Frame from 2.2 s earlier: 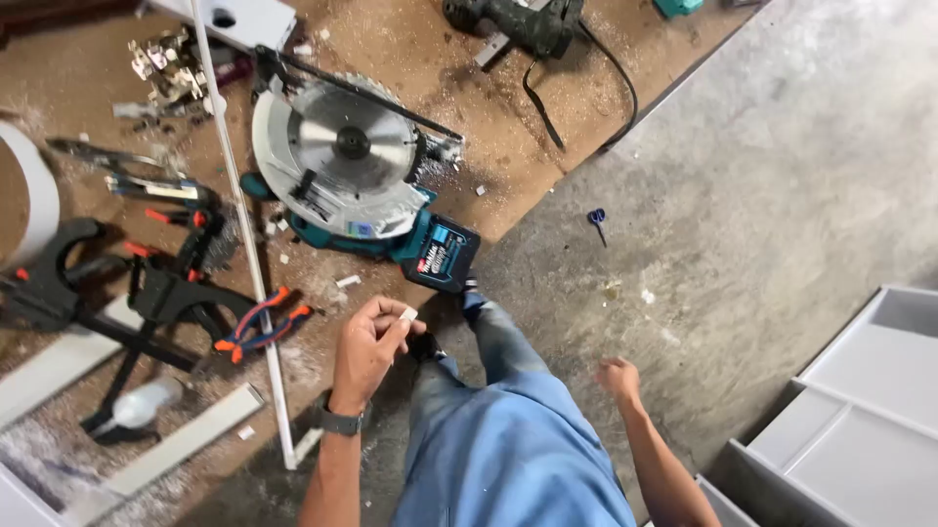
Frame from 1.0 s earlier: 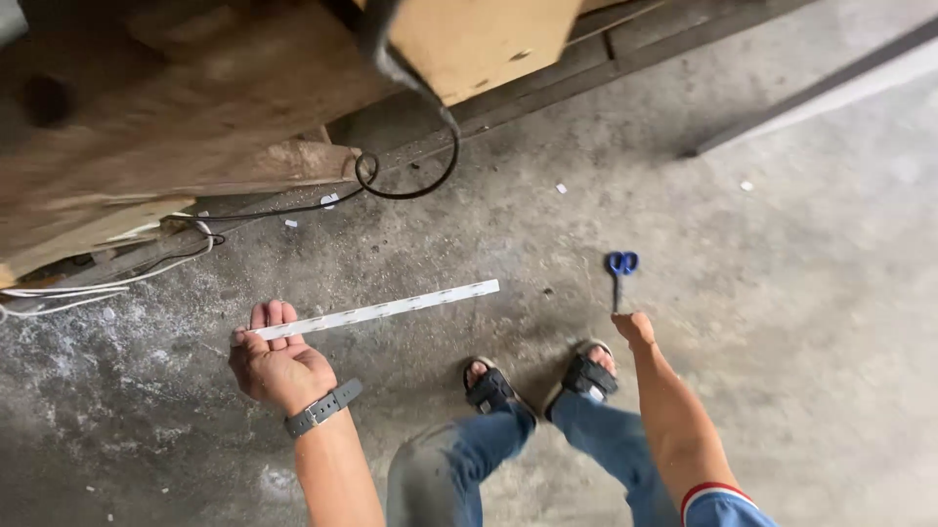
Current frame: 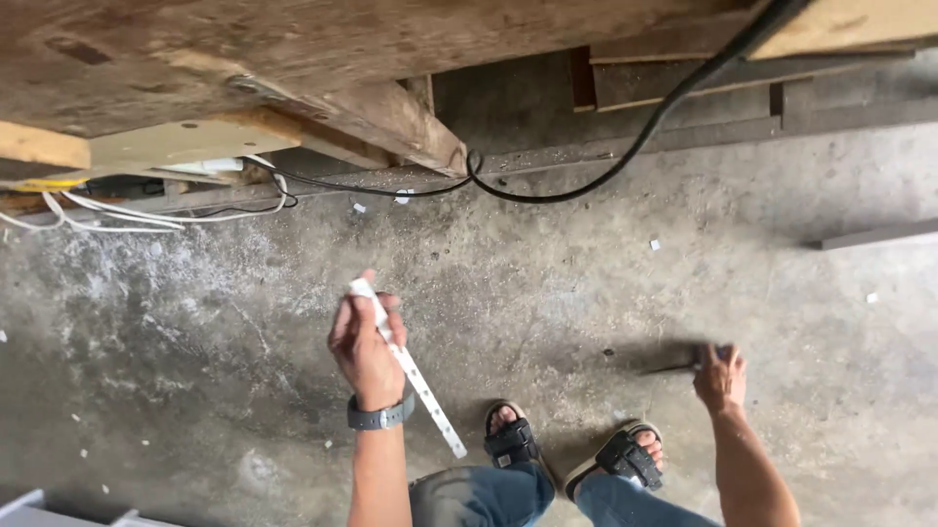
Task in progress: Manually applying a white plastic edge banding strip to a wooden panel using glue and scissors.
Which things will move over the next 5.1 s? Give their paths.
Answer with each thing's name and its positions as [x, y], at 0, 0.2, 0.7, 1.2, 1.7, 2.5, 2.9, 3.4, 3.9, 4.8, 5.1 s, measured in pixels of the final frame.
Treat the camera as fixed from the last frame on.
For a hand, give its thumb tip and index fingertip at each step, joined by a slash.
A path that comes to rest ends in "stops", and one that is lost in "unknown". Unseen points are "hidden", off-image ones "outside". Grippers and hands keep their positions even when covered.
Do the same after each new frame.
white plastic edge banding strip: [410, 369] [412, 367] [409, 429] hidden hidden hidden hidden hidden outside outside outside
blue-handled scissors: [695, 366] [681, 358] [665, 365] hidden hidden hidden hidden hidden outside outside outside
left hand: [355, 296]/[364, 272] [374, 298]/[381, 266] [282, 348]/[286, 303] unknown
right hand: [696, 367]/[707, 344] [675, 380]/[704, 365] [652, 394]/[647, 383] unknown

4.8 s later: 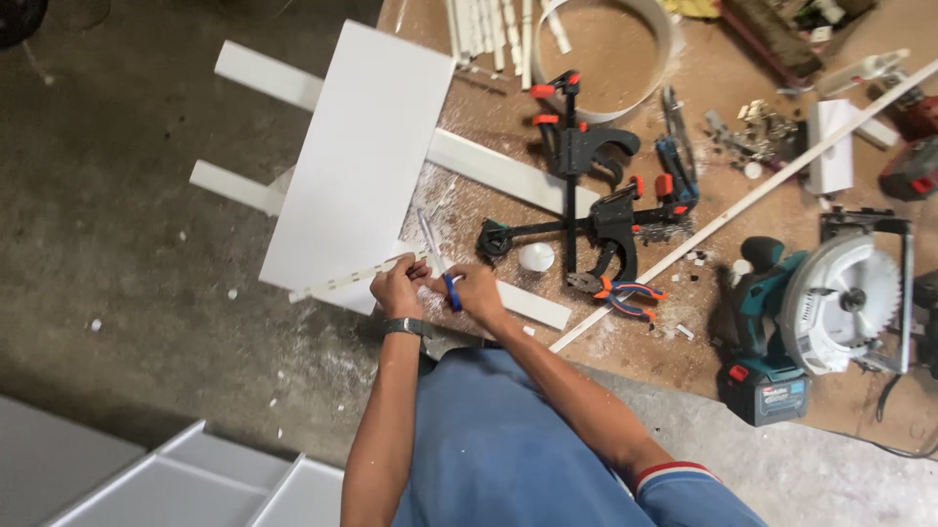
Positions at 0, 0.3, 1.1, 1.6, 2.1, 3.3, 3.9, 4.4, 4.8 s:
white plastic edge banding strip: [356, 277] [298, 311] [310, 305] [317, 298] [320, 298] [324, 299] stops
blue-handled scissors: [444, 271] [446, 259] [474, 249] stops
left hand: [406, 259]/[406, 259] [351, 306]/[348, 305] [354, 310]/[360, 319] [359, 303]/[366, 310] [329, 296]/[343, 303] [324, 295]/[325, 296] [346, 302]/[357, 306] [286, 289]/[285, 288] [281, 284]/[286, 282]
right hand: [433, 284]/[446, 285] [438, 277]/[479, 256] [454, 296]/[458, 282] [380, 320]/[388, 314] [382, 318]/[386, 313] [380, 322]/[393, 307] [381, 319]/[372, 282] [385, 305]/[401, 282] [385, 296]/[392, 296]

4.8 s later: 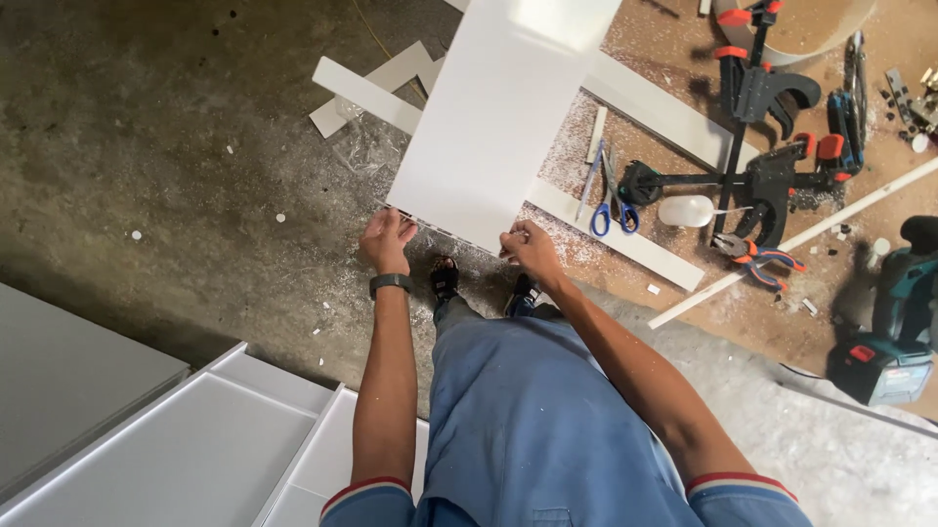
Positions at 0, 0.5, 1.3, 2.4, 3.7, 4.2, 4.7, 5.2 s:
left hand: [393, 210]/[394, 208] [416, 221]/[378, 182] [422, 228]/[396, 177] [399, 215]/[392, 204] [397, 212]/[389, 209] [427, 236]/[402, 163] [443, 234]/[400, 166] [404, 223]/[380, 198]
right hand: [504, 235]/[506, 236] [507, 234]/[510, 225] [507, 235]/[503, 245] [492, 255]/[512, 241] [500, 259]/[506, 253] [486, 252]/[529, 215] [482, 256]/[516, 209] [501, 260]/[533, 226]

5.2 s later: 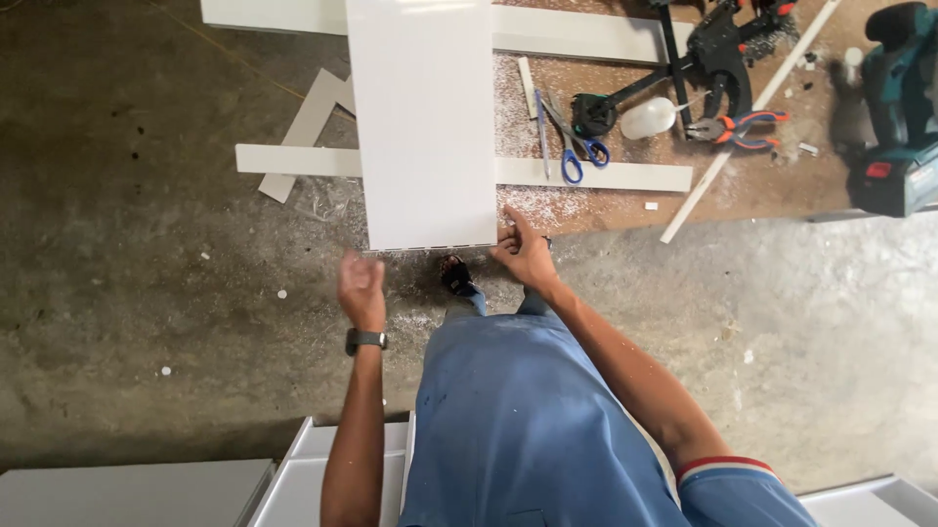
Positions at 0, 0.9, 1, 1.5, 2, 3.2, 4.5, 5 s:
left hand: [386, 261]/[353, 248] [459, 246]/[466, 246] [466, 246]/[474, 247] [463, 255]/[467, 255] [480, 255]/[474, 251] [439, 258]/[432, 251] [380, 245]/[375, 235] [463, 248]/[461, 244]
right hand: [491, 250]/[507, 204] [481, 221]/[490, 220] [481, 216]/[487, 222] [474, 220]/[479, 230] [470, 223]/[485, 235] [475, 221]/[484, 234] [480, 213]/[495, 228] [475, 212]/[488, 227]

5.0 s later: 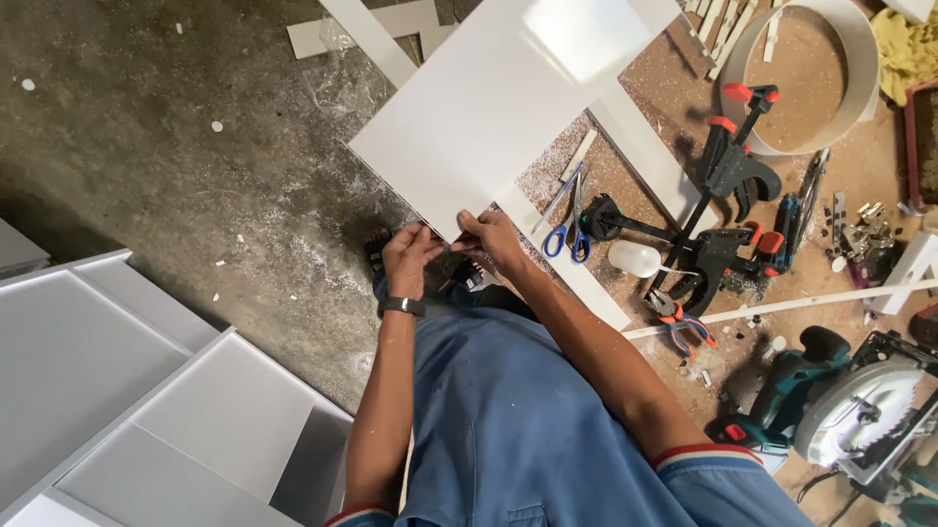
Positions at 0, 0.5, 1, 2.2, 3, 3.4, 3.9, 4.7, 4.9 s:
left hand: [428, 228]/[429, 224] [427, 228]/[433, 228] [426, 226]/[430, 225] [433, 228]/[427, 220] [401, 196]/[406, 200] [403, 195]/[405, 199] [410, 199]/[410, 198] [433, 227]/[429, 222] [443, 231]/[438, 221]
right hand: [465, 210]/[463, 231] [463, 211]/[466, 232] [461, 212]/[457, 230] [458, 213]/[456, 232] [461, 213]/[461, 233] [461, 214]/[461, 234] [459, 213]/[458, 231] [608, 276]/[664, 263] [602, 261]/[656, 254]

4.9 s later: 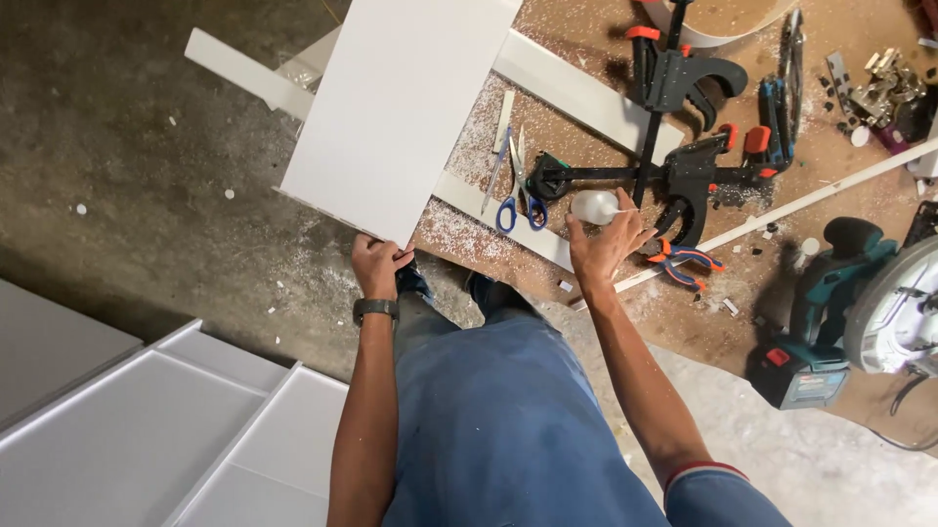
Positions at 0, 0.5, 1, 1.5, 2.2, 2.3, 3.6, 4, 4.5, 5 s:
small white glue bottle: [594, 206] [534, 255] [464, 278] [451, 273] [447, 271] [447, 271] [447, 272] [446, 272] [464, 278] [461, 278]
left hand: [393, 240]/[387, 232] [395, 237]/[392, 236] [372, 232]/[378, 224] [377, 227]/[376, 236] [351, 274]/[362, 266] [353, 288]/[365, 282] [372, 332]/[379, 322] [375, 316]/[380, 304] [348, 234]/[355, 225] [339, 226]/[350, 221]
right hand: [565, 220]/[618, 197] [518, 258]/[539, 233] [460, 300]/[464, 263] [451, 297]/[456, 260] [447, 294]/[456, 263] [446, 294]/[458, 265] [443, 296]/[458, 272] [443, 296]/[457, 271] [458, 301]/[468, 272] [458, 303]/[475, 279]

